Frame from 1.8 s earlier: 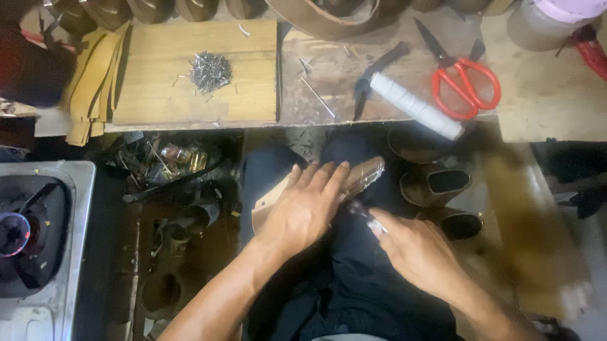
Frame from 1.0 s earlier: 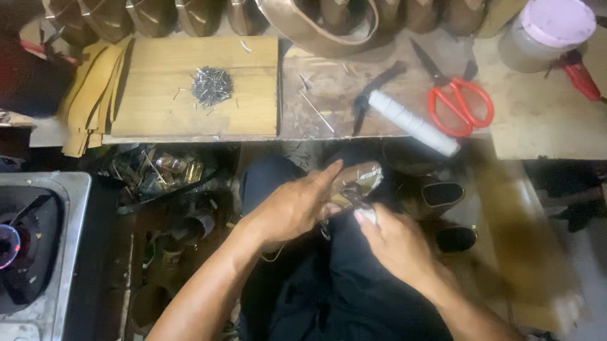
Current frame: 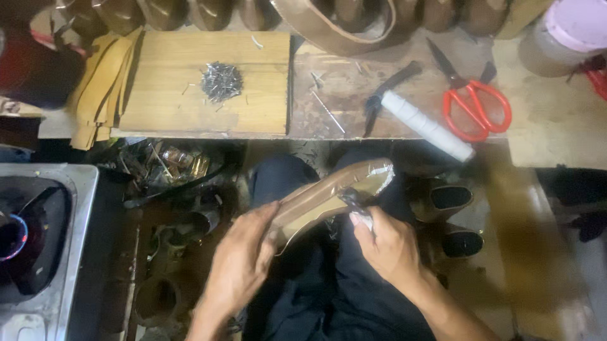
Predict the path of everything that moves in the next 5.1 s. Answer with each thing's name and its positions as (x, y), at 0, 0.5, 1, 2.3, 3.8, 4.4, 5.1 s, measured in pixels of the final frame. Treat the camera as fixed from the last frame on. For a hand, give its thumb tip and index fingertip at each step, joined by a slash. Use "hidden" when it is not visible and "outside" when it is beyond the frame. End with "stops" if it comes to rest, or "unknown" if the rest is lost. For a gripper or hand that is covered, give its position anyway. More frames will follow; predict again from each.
brown shoe on a wooden last: (327, 199) (329, 195) (332, 196) (336, 192) stops
metal pincers with white-wrapped handles: (358, 210) (361, 206) (329, 231) (360, 207) stops
left hand: (273, 232)/(275, 202) (273, 223)/(279, 200) (275, 231)/(281, 206) (282, 222)/(286, 198) stops
right hand: (357, 222)/(364, 221) (355, 217)/(363, 214) (334, 243)/(344, 242) (356, 216)/(362, 214) stops

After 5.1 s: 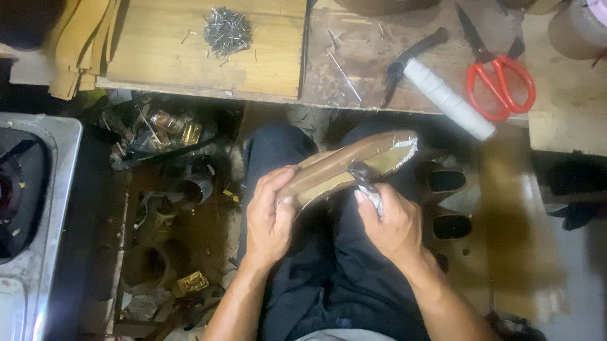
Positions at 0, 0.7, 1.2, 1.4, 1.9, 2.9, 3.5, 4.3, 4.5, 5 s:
metal pincers with white-wrapped handles: (368, 186) (369, 186) (367, 186) (368, 186) (368, 187) (365, 186) (366, 186) (383, 189) (393, 180) (406, 163)
left hand: (287, 198)/(291, 173) (288, 199)/(291, 174) (287, 200)/(291, 174) (287, 201)/(291, 174) (288, 200)/(291, 173) (288, 199)/(289, 173) (287, 199)/(290, 173) (291, 198)/(294, 173) (308, 208)/(303, 175) (239, 285)/(236, 278)
right hand: (359, 195)/(370, 192) (360, 194)/(371, 192) (359, 195)/(371, 193) (359, 195)/(370, 192) (358, 195)/(368, 191) (357, 195)/(368, 193) (357, 195)/(369, 193) (371, 197)/(379, 193) (382, 189)/(393, 186) (391, 174)/(407, 175)

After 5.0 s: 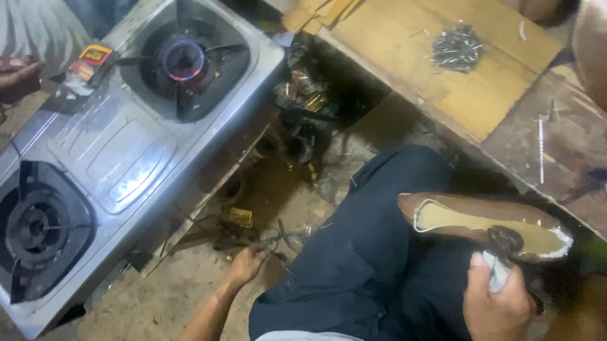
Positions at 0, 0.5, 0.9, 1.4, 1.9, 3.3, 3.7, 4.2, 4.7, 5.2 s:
brown shoe on a wooden last: (484, 225) (484, 225) (484, 225) (461, 231) (417, 298) (132, 77) (330, 237) (416, 292) (425, 307) (419, 306)
metal pincers with white-wrapped handles: (499, 260) (476, 261) (465, 258) (448, 275) (494, 284) (492, 273) (487, 273) (496, 309) (467, 295) (439, 279)
left hand: (269, 247)/(268, 239) (226, 238)/(227, 235) (398, 244)/(405, 175) (392, 242)/(405, 187) (373, 306)/(390, 256) (167, 110)/(91, 42) (321, 243)/(335, 175) (417, 277)/(410, 189) (441, 276)/(455, 218) (439, 255)/(456, 231)
right hand: (477, 259)/(491, 270) (458, 260)/(471, 264) (450, 264)/(457, 264) (441, 273)/(447, 276) (475, 282)/(465, 277) (474, 272)/(470, 273) (471, 272)/(464, 279) (478, 305)/(487, 278) (463, 309)/(464, 279) (440, 303)/(460, 262)

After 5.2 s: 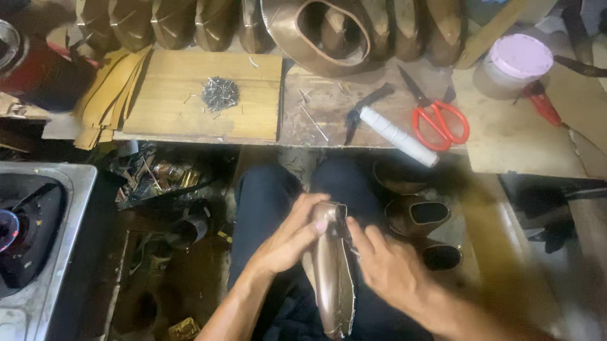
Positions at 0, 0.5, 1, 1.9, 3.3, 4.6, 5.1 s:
brown shoe on a wooden last: (330, 270) (335, 270) (332, 273) (335, 276) (330, 277) (298, 222) (298, 216)
metal pincers with white-wrapped handles: (347, 239) (358, 230) (352, 238) (355, 244) (355, 246) (331, 242) (316, 228)
left hand: (325, 223)/(329, 197) (337, 226)/(331, 195) (328, 216)/(326, 202) (336, 219)/(336, 203) (306, 204)/(326, 208) (286, 218)/(286, 198) (290, 223)/(281, 193)
right hand: (361, 255)/(349, 216) (381, 251)/(358, 212) (354, 254)/(349, 223) (358, 259)/(358, 218) (359, 268)/(362, 263) (327, 251)/(325, 255) (327, 249)/(316, 205)

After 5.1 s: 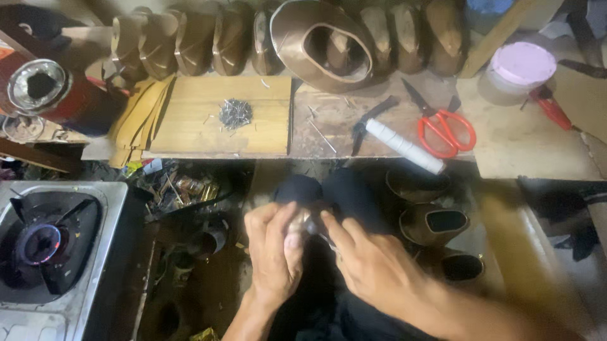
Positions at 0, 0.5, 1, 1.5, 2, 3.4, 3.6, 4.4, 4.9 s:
brown shoe on a wooden last: (308, 225) (310, 229) (311, 230) (311, 233) (335, 215) stops
metal pincers with white-wrapped handles: (325, 237) (324, 251) (317, 261) (311, 266) (367, 316) (364, 295) stops
hammer with white-wrapped handle: (396, 141) (396, 141) (396, 141) (396, 141) (396, 141) (385, 143) (408, 219) (335, 241) (343, 264)
left hand: (301, 232)/(292, 204) (294, 238)/(286, 210) (292, 244)/(290, 219) (286, 253)/(289, 227) (290, 228)/(287, 200) (306, 241)/(297, 213) (310, 241)/(294, 207) stops
right hand: (339, 257)/(326, 215) (327, 259)/(318, 236) (320, 266)/(313, 242) (319, 278)/(313, 247) (381, 324)/(364, 291) (400, 159)/(399, 132) (375, 247)/(376, 190) (332, 265)/(320, 236) (338, 270)/(334, 249)

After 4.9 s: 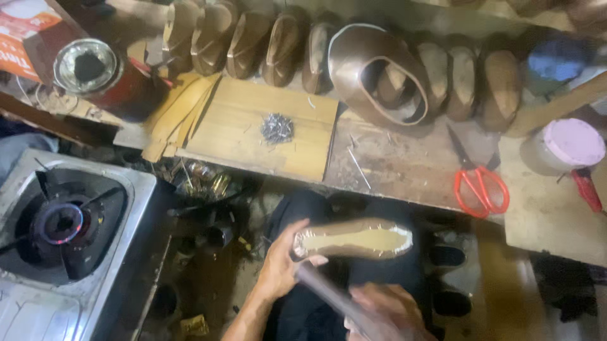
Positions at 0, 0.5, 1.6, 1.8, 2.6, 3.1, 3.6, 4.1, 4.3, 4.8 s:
brown shoe on a wooden last: (352, 241) (352, 239) (350, 242) (342, 241) (354, 242) (352, 241) (353, 244) (349, 269) (353, 270) (343, 244)
metal pincers with white-wrapped handles: (370, 336) (370, 336) (370, 336) (370, 336) (370, 336) (370, 336) (370, 336) (370, 336) (358, 327) (402, 276)
hammer with white-wrapped handle: (365, 317) (353, 307) (362, 275) (379, 262) (503, 338) (439, 268) (426, 199) (420, 199) stops
left hand: (323, 263)/(306, 223) (323, 261)/(304, 221) (319, 265)/(306, 228) (308, 260)/(304, 229) (339, 262)/(341, 214) (338, 261)/(342, 212) (341, 265)/(343, 216) (348, 286)/(348, 250) (363, 294)/(376, 258) (346, 266)/(354, 221)
right hand: (353, 312)/(351, 290) (329, 298)/(331, 282) (350, 286)/(354, 263) (374, 289)/(379, 268) (431, 308)/(432, 291) (415, 272)/(420, 260) (424, 216)/(439, 194) (366, 334)/(367, 323) (354, 340)/(354, 325) (381, 321)/(372, 298)

